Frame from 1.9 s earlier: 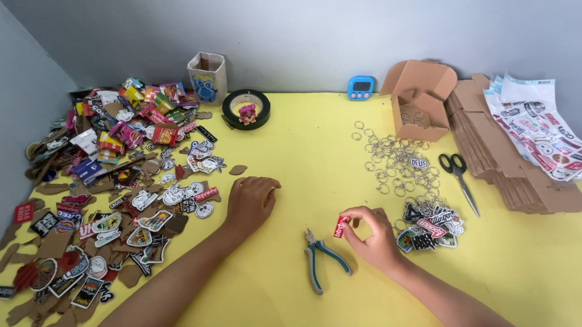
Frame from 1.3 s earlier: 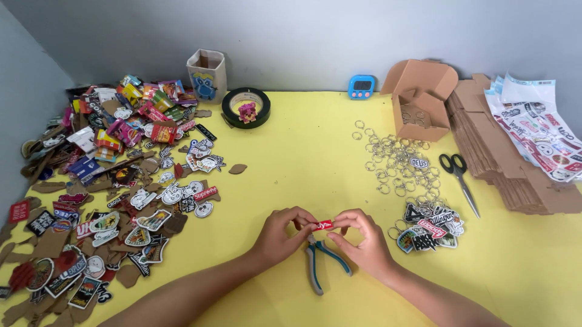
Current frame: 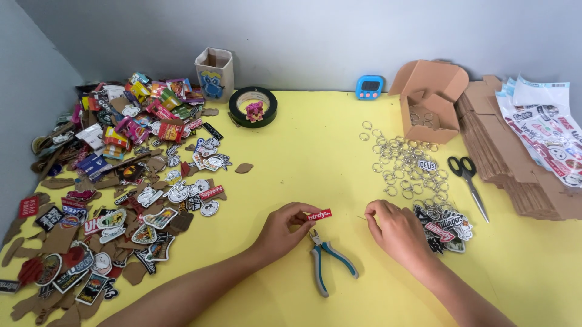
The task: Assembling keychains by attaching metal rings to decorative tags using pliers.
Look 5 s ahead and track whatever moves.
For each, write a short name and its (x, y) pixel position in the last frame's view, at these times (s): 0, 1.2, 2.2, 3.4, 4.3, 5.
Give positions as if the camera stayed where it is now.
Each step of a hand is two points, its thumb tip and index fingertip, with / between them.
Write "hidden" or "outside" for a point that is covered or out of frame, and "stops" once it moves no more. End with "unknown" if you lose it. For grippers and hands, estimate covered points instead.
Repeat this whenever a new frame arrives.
red tag with white lettering: (319, 215) (318, 214) (325, 226) (329, 234) (322, 226) (320, 223)
thin metal needle: (361, 217) hidden (349, 227) (347, 236) (367, 221) (367, 221)
left hand: (313, 223)/(319, 211) (314, 223)/(318, 208) (319, 235)/(325, 225) (323, 244)/(330, 235) (315, 231)/(322, 220) (313, 228)/(322, 221)
right hand: (369, 219)/(373, 216) (367, 222)/(359, 226) (352, 228)/(356, 224) (344, 234)/(347, 236) (409, 191)/(411, 180) (410, 161)/(409, 154)

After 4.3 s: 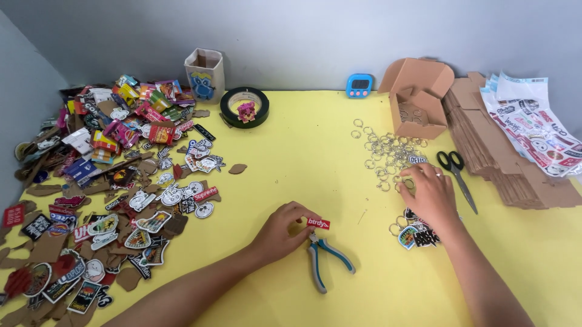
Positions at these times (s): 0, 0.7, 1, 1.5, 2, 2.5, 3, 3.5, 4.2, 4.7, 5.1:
metal key ring with chain: hidden (400, 153) (404, 147) (399, 154) (329, 196) (318, 215) (316, 216) (317, 223) (319, 233) stops
left hand: (311, 229)/(318, 218) (310, 226)/(318, 219) (311, 228)/(317, 219) (311, 228)/(317, 219) (311, 220)/(316, 215) (318, 224)/(316, 219) (312, 224)/(316, 212) (308, 219)/(303, 204) (315, 229)/(314, 211) (319, 232)/(321, 220) (320, 231)/(320, 230)
right hand: (402, 186)/(403, 176) (402, 157)/(400, 150) (409, 151)/(401, 147) (403, 150)/(405, 152) (334, 194)/(335, 194) (318, 213)/(319, 213) (316, 212)/(316, 211) (324, 231)/(324, 220) (323, 229)/(323, 227) stops

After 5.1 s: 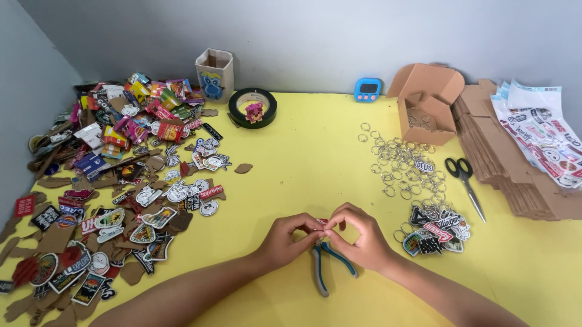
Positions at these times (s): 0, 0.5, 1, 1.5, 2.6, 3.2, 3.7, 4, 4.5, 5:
blue and grey pliers: (326, 259) (321, 256) (325, 256) (339, 230) (339, 231) (337, 234) (339, 237) (340, 230) (336, 264) (336, 264)
metal key ring with chain: (324, 234) (314, 226) (309, 222) (313, 225) (318, 228) (316, 234) (317, 239) (316, 230) (318, 233) (323, 239)
left hand: (323, 234)/(323, 234) (315, 220)/(313, 223) (311, 218)/(307, 222) (313, 222)/(311, 225) (316, 227)/(321, 231) (310, 234)/(303, 242) (314, 237)/(308, 248) (311, 226)/(306, 239) (315, 227)/(320, 238) (320, 236)/(326, 238)
right hand: (326, 231)/(328, 230) (309, 286)/(329, 241) (326, 279)/(330, 243) (328, 232)/(337, 228) (339, 231)/(340, 227) (341, 232)/(339, 228) (338, 220)/(345, 227) (340, 230)/(341, 221) (331, 236)/(332, 227) (326, 238)/(326, 234)

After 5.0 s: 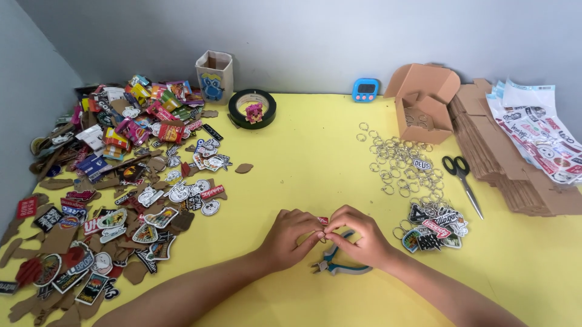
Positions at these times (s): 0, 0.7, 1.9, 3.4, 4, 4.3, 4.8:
metal key ring with chain: (323, 236) (328, 230) hidden hidden hidden (325, 220) hidden
left hand: (320, 233)/(326, 235) (318, 226)/(311, 222) (321, 226)/(321, 216) (316, 222)/(318, 212) (309, 228)/(315, 218) (313, 221)/(313, 219) (314, 224)/(314, 221)
right hand: (326, 235)/(326, 231) (331, 225)/(331, 226) (325, 232)/(323, 224) (330, 224)/(329, 221) stops

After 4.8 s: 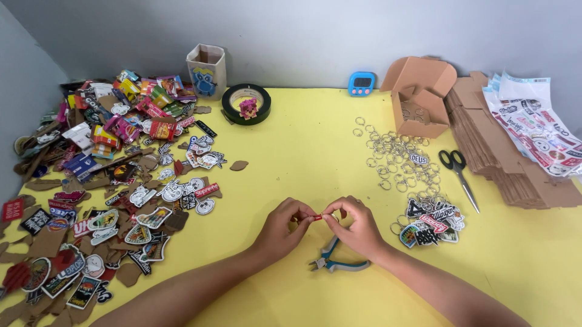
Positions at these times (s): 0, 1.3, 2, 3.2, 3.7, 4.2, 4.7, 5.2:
red tag with white lettering: (312, 218) (312, 220) (313, 220) (307, 222) (305, 219) (304, 218) (303, 219) (307, 232)
blue and grey pliers: (333, 259) (333, 259) (333, 259) (333, 259) (333, 259) (337, 247) (357, 203) (335, 231)
metal key ring with chain: hidden (321, 223) (322, 224) (321, 232) (316, 231) (313, 230) (310, 232) (308, 249)
left hand: (310, 220)/(311, 218) (313, 223)/(313, 222) (311, 222)/(311, 222) (319, 230)/(317, 221) (318, 225)/(314, 217) (315, 223)/(303, 216) (315, 225)/(300, 215) (315, 244)/(303, 228)
right hand: (326, 216)/(326, 214) (322, 220)/(320, 217) (324, 224)/(321, 221) (325, 224)/(323, 224) (327, 234)/(329, 226) (337, 258)/(334, 233) (358, 202)/(341, 203) (340, 229)/(330, 222)

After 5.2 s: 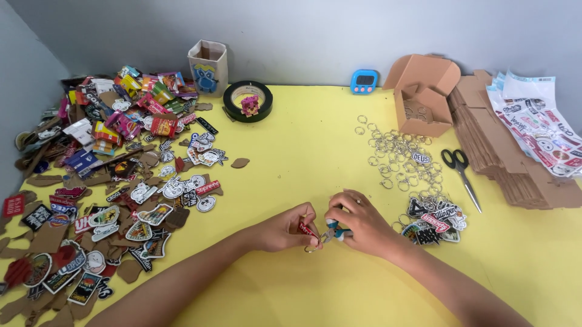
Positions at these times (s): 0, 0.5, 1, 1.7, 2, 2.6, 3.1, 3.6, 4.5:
metal key ring with chain: (310, 248) (310, 254) (310, 255) (309, 258) (310, 260) (316, 228) (318, 230) stops
left hand: (317, 243)/(305, 227) (318, 250)/(308, 231) (317, 249)/(310, 227) (315, 252)/(311, 228) (315, 253)/(310, 228) (312, 226)/(298, 224) (313, 227)/(300, 233) (314, 228)/(301, 233) (310, 231)/(300, 232)
right hand: (341, 228)/(332, 221) (340, 230)/(329, 226) (345, 229)/(328, 226) (338, 221)/(328, 227) (339, 221)/(330, 229) (336, 227)/(335, 218) (329, 229)/(333, 221) (330, 231)/(333, 217) (335, 231)/(337, 224)

